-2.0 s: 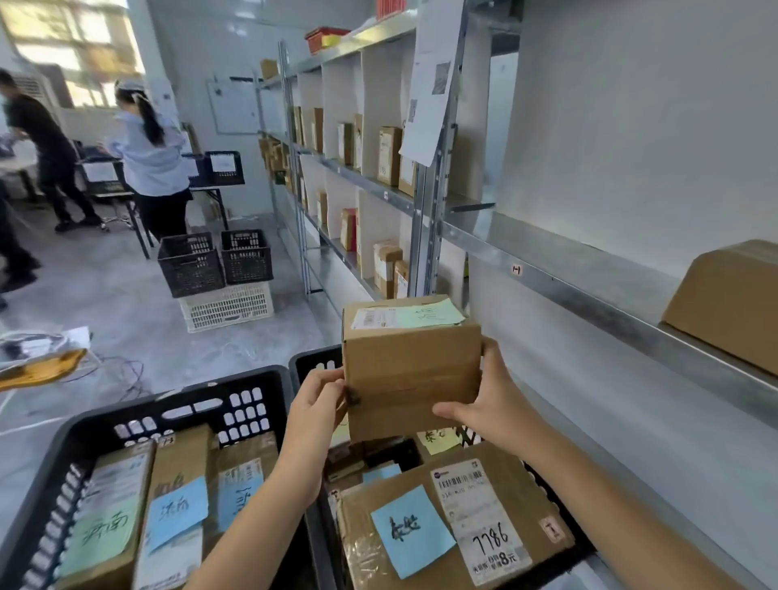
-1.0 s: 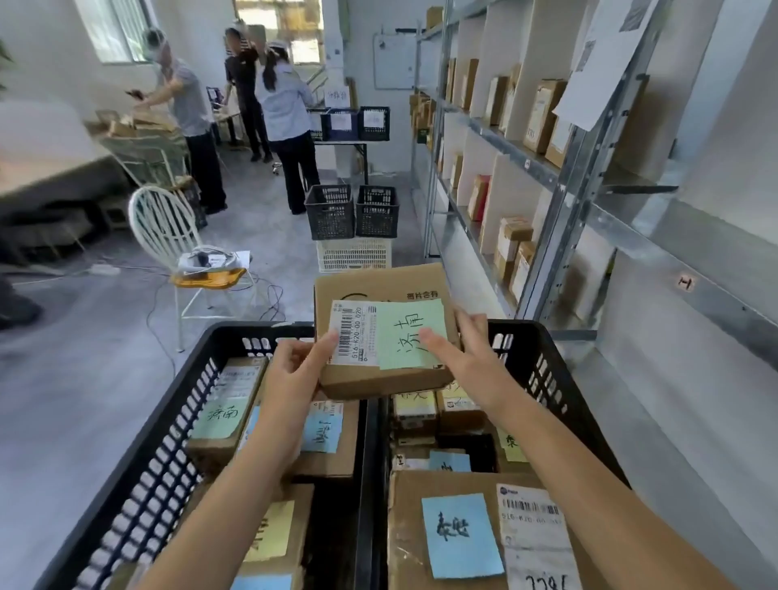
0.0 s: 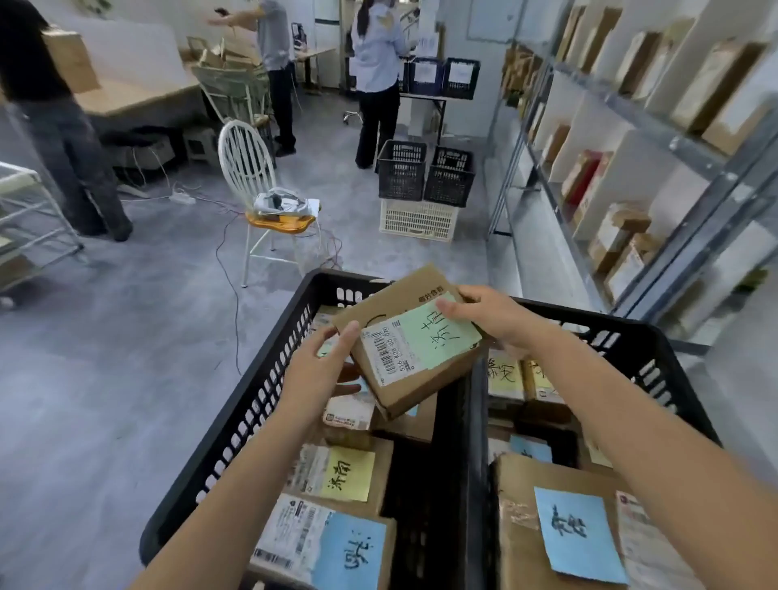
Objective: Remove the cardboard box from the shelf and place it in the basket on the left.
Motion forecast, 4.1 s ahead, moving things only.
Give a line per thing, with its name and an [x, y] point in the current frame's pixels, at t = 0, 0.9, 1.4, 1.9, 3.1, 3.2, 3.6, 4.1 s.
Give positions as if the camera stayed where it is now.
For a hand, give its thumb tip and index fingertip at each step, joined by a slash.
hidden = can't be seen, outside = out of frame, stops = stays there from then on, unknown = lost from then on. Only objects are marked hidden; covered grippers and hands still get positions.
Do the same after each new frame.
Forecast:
cardboard box with green note: [411, 339] [423, 351] [419, 356] [425, 373] stops
left hand: [359, 327]/[356, 327] [394, 360]/[377, 378] [401, 365]/[381, 373] [444, 302]/[443, 291] outside unknown
right hand: [432, 305]/[430, 304] [402, 315]/[407, 296] [411, 325]/[420, 299] [499, 310]/[504, 285] unknown

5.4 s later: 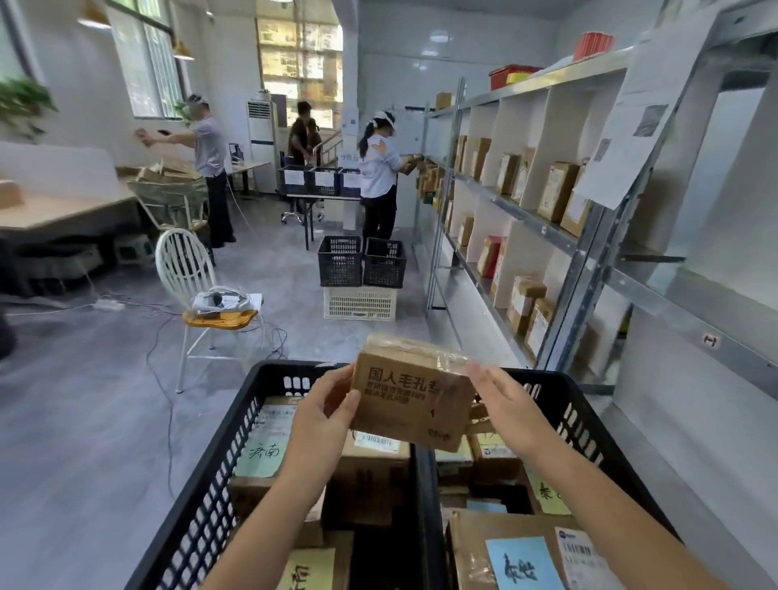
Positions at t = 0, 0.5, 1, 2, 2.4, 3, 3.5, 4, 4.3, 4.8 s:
small printed cardboard box with blue note: [412, 392] [371, 402] [374, 413] [315, 486] [296, 543] [339, 546] [329, 557] [351, 524] [345, 511] [341, 524]
left hand: [358, 392]/[364, 367] [317, 417]/[325, 403] [307, 408]/[323, 423] [272, 475]/[269, 482] [261, 500]/[241, 532] [297, 510]/[276, 542] [289, 510]/[274, 544] [313, 496]/[303, 517] [324, 453]/[312, 477] [319, 467]/[307, 487]
right hand: [470, 363]/[458, 374] [406, 408]/[418, 394] [401, 455]/[425, 424] [347, 491]/[369, 454] [330, 526]/[333, 502] [363, 510]/[365, 489] [357, 509]/[361, 504] [381, 481]/[382, 486] [389, 478]/[392, 489] [383, 487]/[386, 496]

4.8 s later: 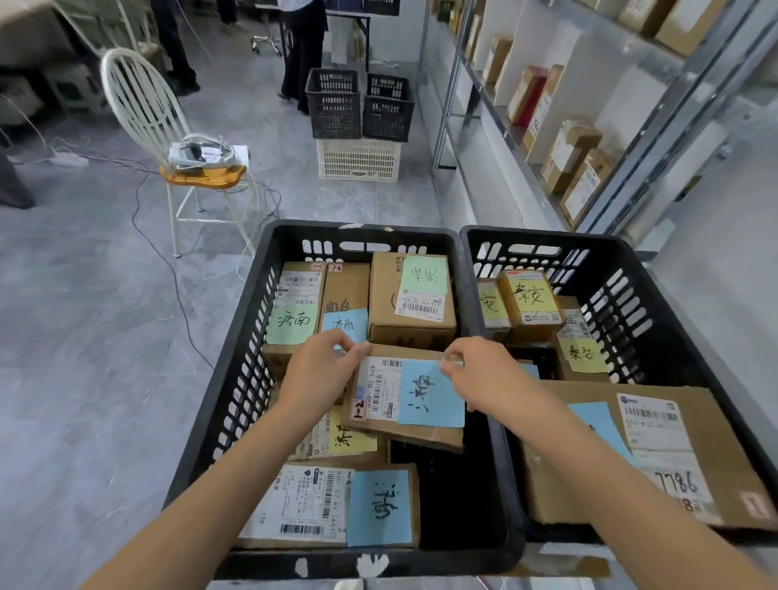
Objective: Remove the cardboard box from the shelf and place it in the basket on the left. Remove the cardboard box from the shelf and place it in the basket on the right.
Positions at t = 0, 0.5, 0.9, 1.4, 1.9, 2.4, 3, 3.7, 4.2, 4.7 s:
small printed cardboard box with blue note: [406, 397] [409, 424] [405, 420] [412, 414] [426, 413] stops
left hand: [368, 339]/[356, 358] [380, 389]/[366, 374] [372, 377]/[374, 373] [385, 380]/[374, 380] [378, 340]/[380, 337] [599, 293]/[609, 260] outside outside outside [624, 170]/[635, 157]
right hand: [441, 358]/[442, 366] [446, 406]/[442, 400] [433, 405]/[433, 377] [434, 388]/[433, 372] [443, 343]/[440, 335] [714, 318]/[708, 282] unknown

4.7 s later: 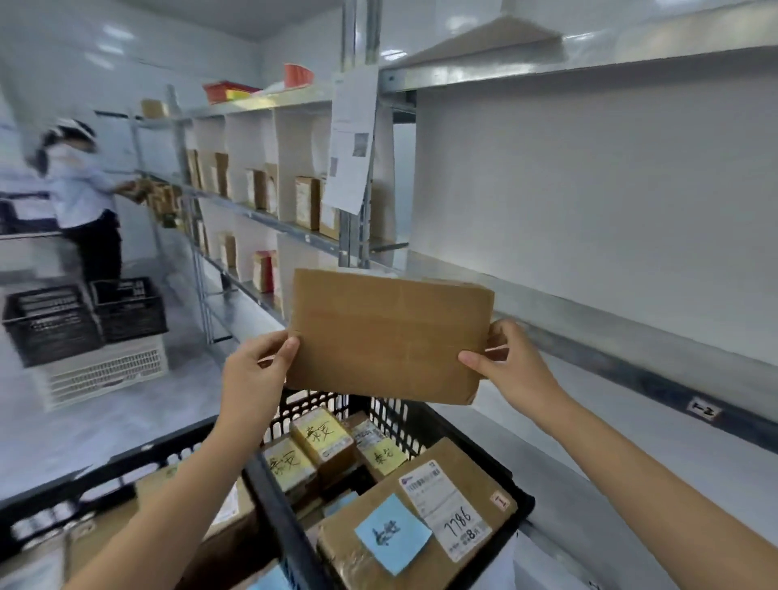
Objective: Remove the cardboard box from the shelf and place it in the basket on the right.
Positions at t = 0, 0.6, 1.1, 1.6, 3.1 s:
long cardboard box with blue note: [389, 336] [260, 398] [229, 477] [236, 465] [347, 462]
left hand: [295, 342]/[299, 331] [114, 444]/[151, 460] [45, 517]/[97, 519] [87, 521]/[110, 524] [306, 483]/[286, 491]
right hand: [459, 351]/[476, 337] [367, 413]/[359, 395] [316, 415]/[326, 434] [316, 405]/[320, 414] [400, 432]/[400, 439]

